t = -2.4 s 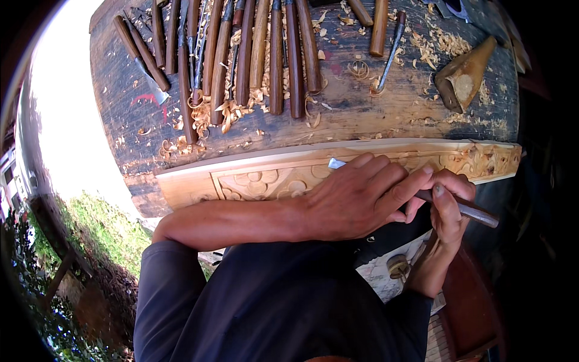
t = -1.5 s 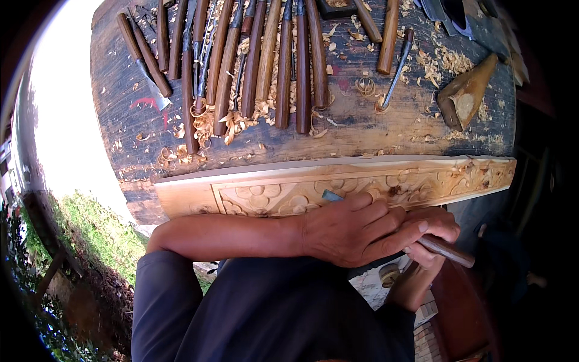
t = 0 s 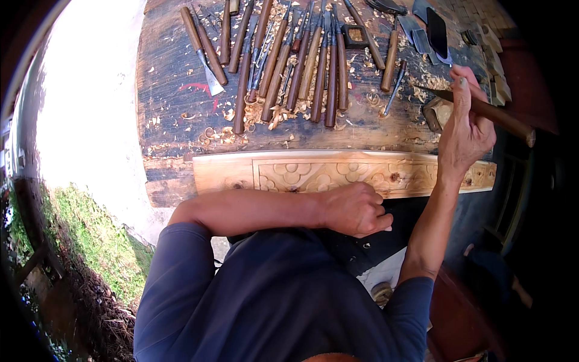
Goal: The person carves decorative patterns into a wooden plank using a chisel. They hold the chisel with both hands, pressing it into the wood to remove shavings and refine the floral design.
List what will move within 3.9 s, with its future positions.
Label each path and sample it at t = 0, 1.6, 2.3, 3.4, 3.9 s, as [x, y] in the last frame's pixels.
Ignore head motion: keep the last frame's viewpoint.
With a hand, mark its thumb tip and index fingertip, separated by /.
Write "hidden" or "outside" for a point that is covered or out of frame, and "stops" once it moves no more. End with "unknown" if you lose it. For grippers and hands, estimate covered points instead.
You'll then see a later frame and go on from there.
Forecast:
flat chisel with dark wooden handle: [478, 107] [297, 210] [299, 210] stops
left hand: [384, 229]/[383, 218] [314, 214]/[327, 184] [306, 214]/[324, 186] [308, 218]/[326, 186] [309, 210]/[328, 184]
right hand: [458, 79]/[456, 76] [266, 260]/[285, 228] [265, 252]/[289, 227] [270, 262]/[288, 225] [270, 264]/[279, 222]

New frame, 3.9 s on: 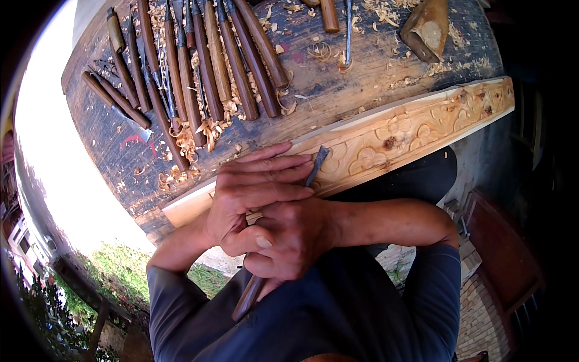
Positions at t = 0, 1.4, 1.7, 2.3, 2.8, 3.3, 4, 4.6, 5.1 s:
flat chisel with dark wooden handle: [280, 232] [282, 233] [281, 233] [281, 231] [281, 230] [284, 232] [284, 231] [290, 222] [289, 236]
left hand: [276, 241]/[302, 188] [278, 260]/[302, 186] [281, 250]/[305, 185] [281, 236]/[307, 186] [284, 223]/[307, 185] [276, 269]/[304, 187] [277, 257]/[307, 184] [289, 255]/[315, 179] [265, 281]/[306, 187]
right hand: [268, 289]/[260, 248] [264, 276]/[281, 253] [269, 287]/[271, 250] [263, 280]/[275, 247] [264, 275]/[278, 246] [259, 284]/[271, 246] [268, 279]/[274, 249] [270, 276]/[278, 238] [267, 297]/[262, 244]

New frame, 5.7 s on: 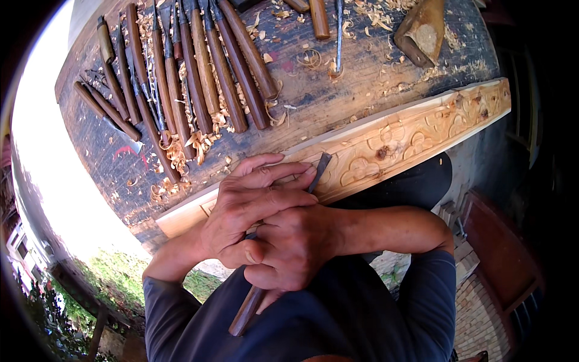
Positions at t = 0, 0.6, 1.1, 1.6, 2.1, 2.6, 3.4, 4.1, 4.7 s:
flat chisel with dark wooden handle: [280, 243] [287, 231] [276, 247] [276, 249] [276, 246] [278, 248] [284, 237] stops
left hand: [265, 269]/[304, 193] [284, 250]/[312, 185] [250, 298]/[286, 206] [270, 279]/[286, 204] [269, 273]/[290, 198] [268, 283]/[290, 200] [271, 262]/[302, 191] [262, 257]/[296, 193] [261, 253]/[297, 191]
right hand: [263, 299]/[266, 259] [264, 289]/[275, 250] [252, 301]/[252, 262] [262, 312]/[253, 260] [264, 300]/[259, 261] [257, 305]/[255, 262] [262, 292]/[266, 254] [248, 289]/[266, 255] [258, 300]/[265, 254]

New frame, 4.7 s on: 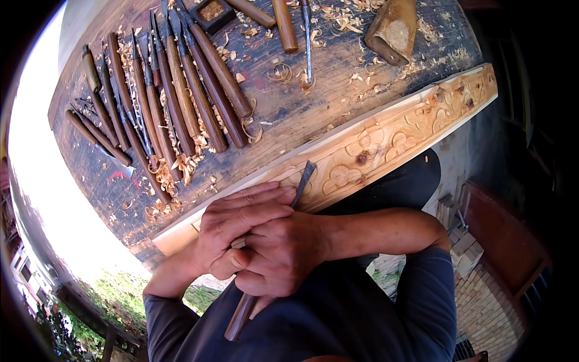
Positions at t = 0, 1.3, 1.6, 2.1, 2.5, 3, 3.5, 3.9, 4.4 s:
flat chisel with dark wooden handle: [271, 250] [463, 177] [419, 172] [406, 177] [408, 179] [404, 176] [404, 176] [401, 189] [370, 246]
left hand: [248, 267]/[282, 205] [278, 156]/[279, 154] [339, 200]/[354, 172] [357, 186]/[374, 157] [358, 186]/[375, 161] [361, 186]/[372, 163] [363, 189]/[374, 162] [370, 194]/[379, 171] [337, 217]/[350, 200]
right hand: [253, 311]/[256, 267] [506, 189]/[468, 160] [441, 181]/[418, 162] [421, 182]/[402, 169] [419, 184]/[405, 173] [418, 182]/[401, 172] [421, 179]/[403, 172] [413, 195]/[399, 185] [360, 252]/[370, 233]

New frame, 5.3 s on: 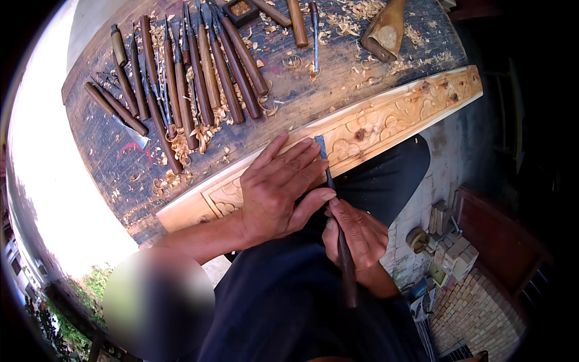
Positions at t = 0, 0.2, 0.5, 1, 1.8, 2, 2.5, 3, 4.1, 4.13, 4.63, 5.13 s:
flat chisel with dark wooden handle: [337, 217] [338, 218] [339, 217] [348, 214] [352, 216] [355, 215] [355, 211] [372, 207] [276, 17] [266, 11] outside outside
flat chisel with brown wooden handle: [266, 8] [266, 8] [266, 8] [266, 8] [266, 8] [266, 8] [266, 8] [266, 8] hidden hidden hidden [418, 210]
left hand: [329, 194]/[321, 164] [328, 194]/[323, 160] [328, 194]/[326, 158] [328, 193]/[327, 158] [330, 196]/[324, 165] [328, 199]/[324, 163] [331, 196]/[325, 164] [332, 196]/[327, 170] [322, 182]/[323, 167] [320, 180]/[321, 166] [310, 175]/[314, 164] [296, 154]/[298, 143]
right hand: [330, 216]/[335, 198] [332, 215]/[336, 197] [333, 213]/[336, 197] [344, 208]/[345, 194] [348, 208]/[347, 195] [349, 206]/[348, 194] [350, 201]/[347, 192] [365, 199]/[364, 185] [277, 18]/[272, 12] [268, 17]/[266, 13] [245, 15]/[253, 6] [344, 170]/[384, 152]

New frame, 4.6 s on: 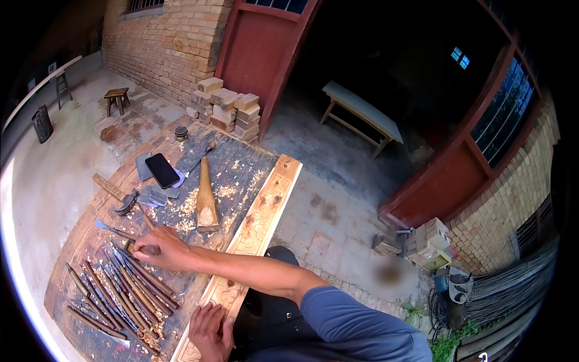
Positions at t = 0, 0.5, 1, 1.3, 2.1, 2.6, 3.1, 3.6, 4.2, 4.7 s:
flat chisel with brown wooden handle: hidden [249, 298] [226, 325] [230, 317] [232, 273] [198, 292] [208, 274] [218, 270] [209, 272] [198, 276]
left hand: [228, 319]/[225, 312] [207, 313]/[208, 307] [192, 315]/[206, 309] [197, 314]/[209, 308] [215, 313]/[206, 297] [204, 304]/[195, 296] [201, 305]/[193, 301] [211, 315]/[192, 301] [234, 319]/[201, 293] [225, 316]/[188, 287]
right hand: [138, 255]/[138, 247] [219, 305]/[227, 285] [218, 353]/[223, 345] [222, 341]/[223, 333] [224, 317]/[222, 289] [192, 287]/[201, 280] [230, 270]/[234, 267] [300, 293]/[298, 292] [298, 309]/[294, 302] [292, 317]/[295, 310]

